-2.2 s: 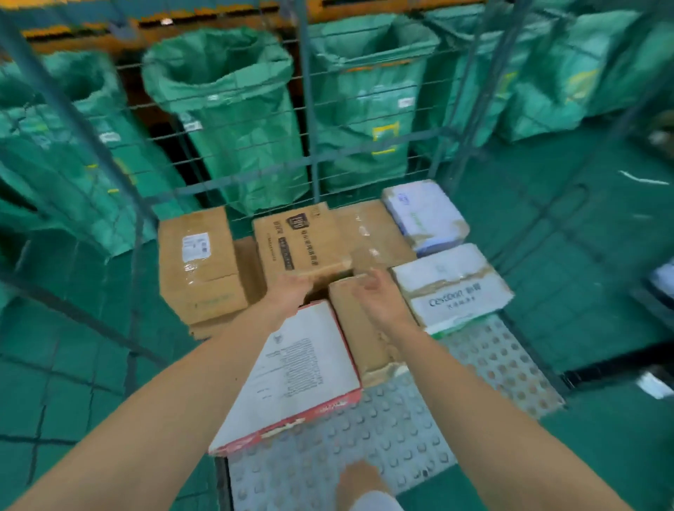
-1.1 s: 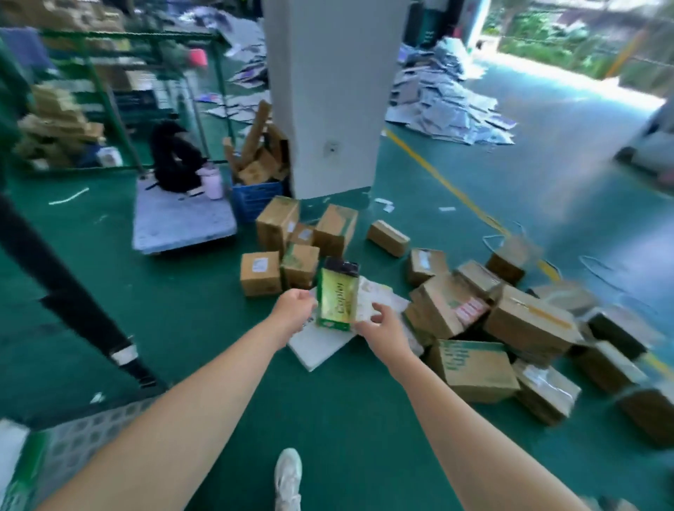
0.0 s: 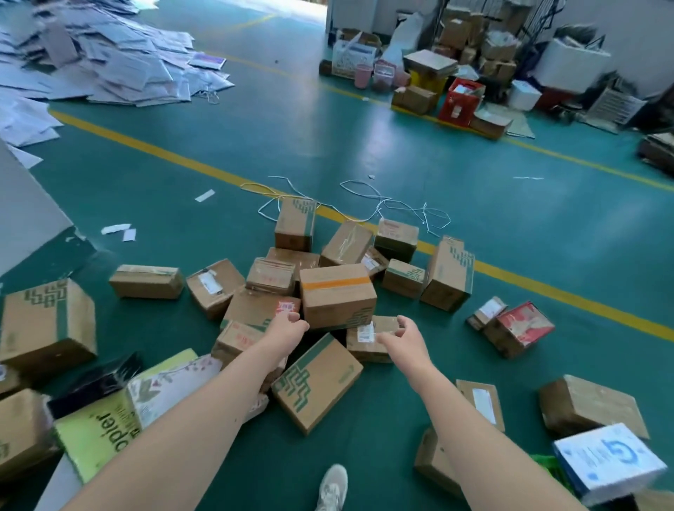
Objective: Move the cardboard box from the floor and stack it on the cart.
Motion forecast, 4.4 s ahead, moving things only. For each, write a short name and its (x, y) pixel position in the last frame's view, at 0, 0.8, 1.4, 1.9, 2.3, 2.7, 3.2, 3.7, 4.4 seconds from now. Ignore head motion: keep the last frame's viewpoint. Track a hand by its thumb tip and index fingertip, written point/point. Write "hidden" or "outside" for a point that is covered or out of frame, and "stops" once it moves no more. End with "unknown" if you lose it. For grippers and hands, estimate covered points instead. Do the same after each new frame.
cardboard box with orange tape: (337, 295) (337, 295) (337, 295) (331, 291) (332, 288) (348, 282) (315, 331) outside hidden
left hand: (306, 323)/(298, 317) (349, 227)/(342, 229) (360, 272)/(351, 285) (354, 286)/(354, 304) (351, 288)/(353, 304) (343, 291)/(339, 308) (305, 347)/(300, 378) outside unknown
right hand: (377, 334)/(396, 317) (383, 223)/(393, 213) (364, 251)/(356, 244) (355, 273)/(347, 267) (352, 271)/(348, 268) (346, 266)/(345, 263) (320, 305)/(314, 294) outside/(253, 492) unknown

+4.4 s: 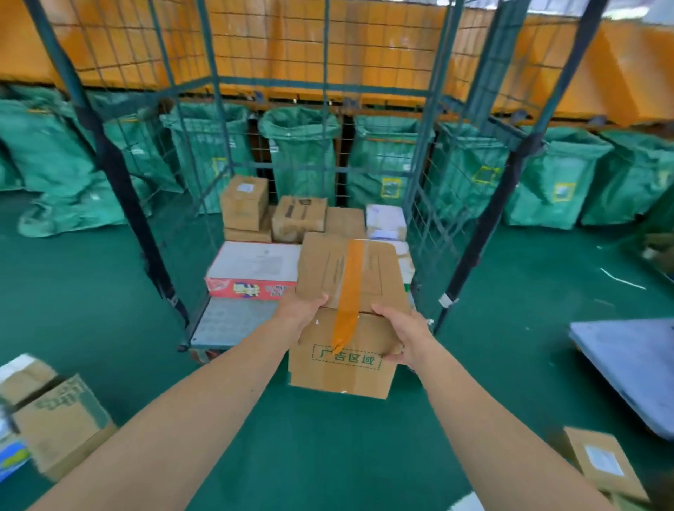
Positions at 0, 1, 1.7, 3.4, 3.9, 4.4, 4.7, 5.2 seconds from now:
cardboard box with orange tape: (349, 311) (285, 190) (281, 175) (278, 188) stops
left hand: (328, 291)/(316, 288) (269, 171)/(262, 177) (269, 167)/(263, 169) (294, 175)/(295, 174) (355, 229)/(361, 228) (410, 368)/(420, 378) outside outside
right hand: (372, 305)/(391, 308) (291, 177)/(307, 184) (286, 171)/(294, 174) (306, 177)/(316, 183) (352, 239)/(364, 246) (400, 419)/(420, 455) outside outside

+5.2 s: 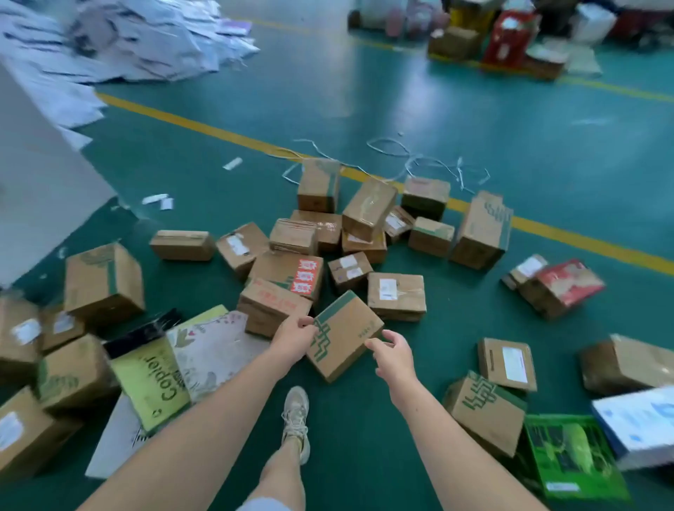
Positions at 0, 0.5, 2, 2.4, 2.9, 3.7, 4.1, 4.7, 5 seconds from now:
cardboard box with green print: (342, 335) (342, 335) (380, 349) (458, 361) (593, 463) outside hidden hidden hidden
left hand: (314, 328)/(315, 324) (308, 310)/(306, 312) (372, 315)/(359, 317) (475, 318)/(450, 320) (648, 420)/(616, 402) unknown
right hand: (366, 341)/(379, 332) (340, 328)/(353, 333) (408, 339)/(412, 358) (503, 369)/(501, 398) outside outside unknown

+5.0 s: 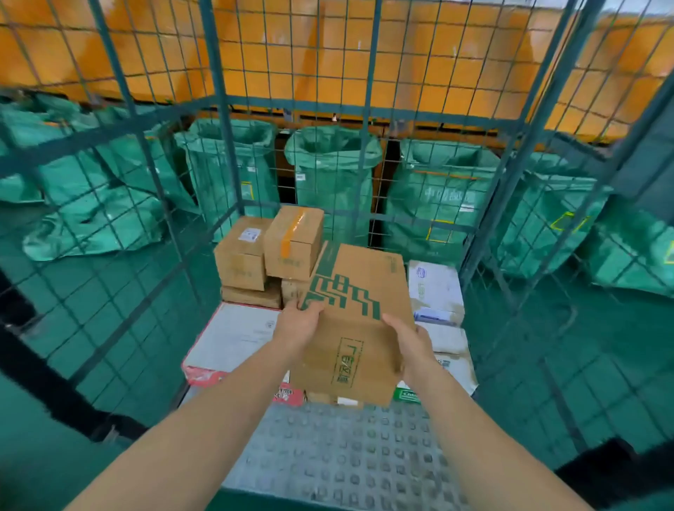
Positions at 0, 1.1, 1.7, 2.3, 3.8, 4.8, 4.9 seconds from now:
cardboard box with green print: (353, 319) (350, 218) (347, 219) (352, 215) (336, 219) (313, 222) (313, 222)
left hand: (319, 301)/(309, 301) (325, 232)/(319, 239) (351, 208)/(339, 225) (345, 217)/(331, 223) (317, 240)/(310, 245) (217, 275)/(216, 275) (194, 286)/(195, 282)
right hand: (379, 314)/(398, 322) (354, 219)/(372, 214) (361, 227)/(365, 214) (355, 228)/(368, 236) (338, 246)/(341, 240) (255, 273)/(253, 267) (236, 279)/(240, 272)

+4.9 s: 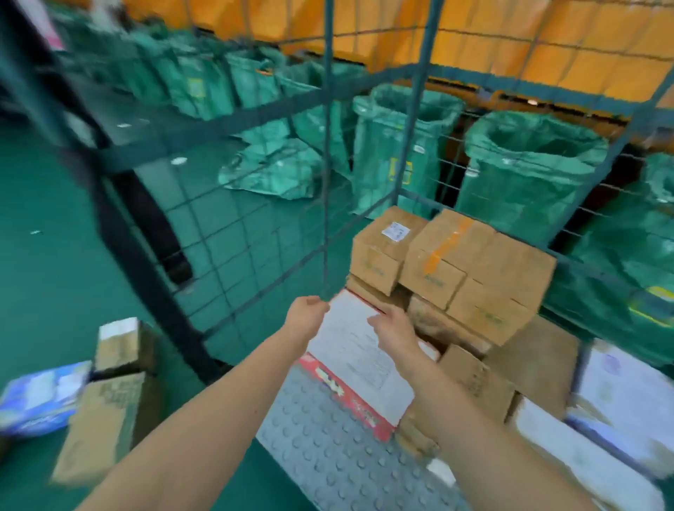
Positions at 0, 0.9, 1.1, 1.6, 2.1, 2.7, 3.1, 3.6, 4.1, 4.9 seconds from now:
cardboard box with green print: (107, 425) (107, 425) (107, 425) (107, 425) (107, 425) (106, 414) (121, 413) (135, 408) (164, 403) (129, 412)
left hand: (326, 310)/(328, 305) outside outside outside outside (23, 469)/(33, 464) (44, 473)/(56, 467) (67, 462)/(75, 458) (127, 440)/(118, 448) (97, 402)/(84, 405)
right hand: (373, 320)/(379, 307) (115, 454)/(124, 422) (65, 469)/(85, 432) (1, 452)/(39, 421) (2, 401)/(28, 388) (49, 450)/(83, 430) (49, 470)/(97, 429) (96, 447)/(130, 415) (155, 427)/(181, 420) (106, 415)/(136, 420)

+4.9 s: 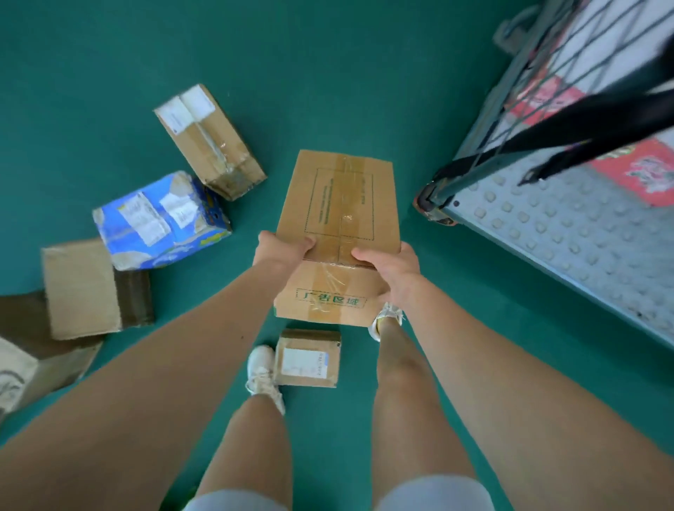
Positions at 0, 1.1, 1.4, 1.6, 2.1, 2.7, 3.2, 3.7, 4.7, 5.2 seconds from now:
cardboard box with green print: (339, 234) outside outside outside outside outside outside outside outside outside

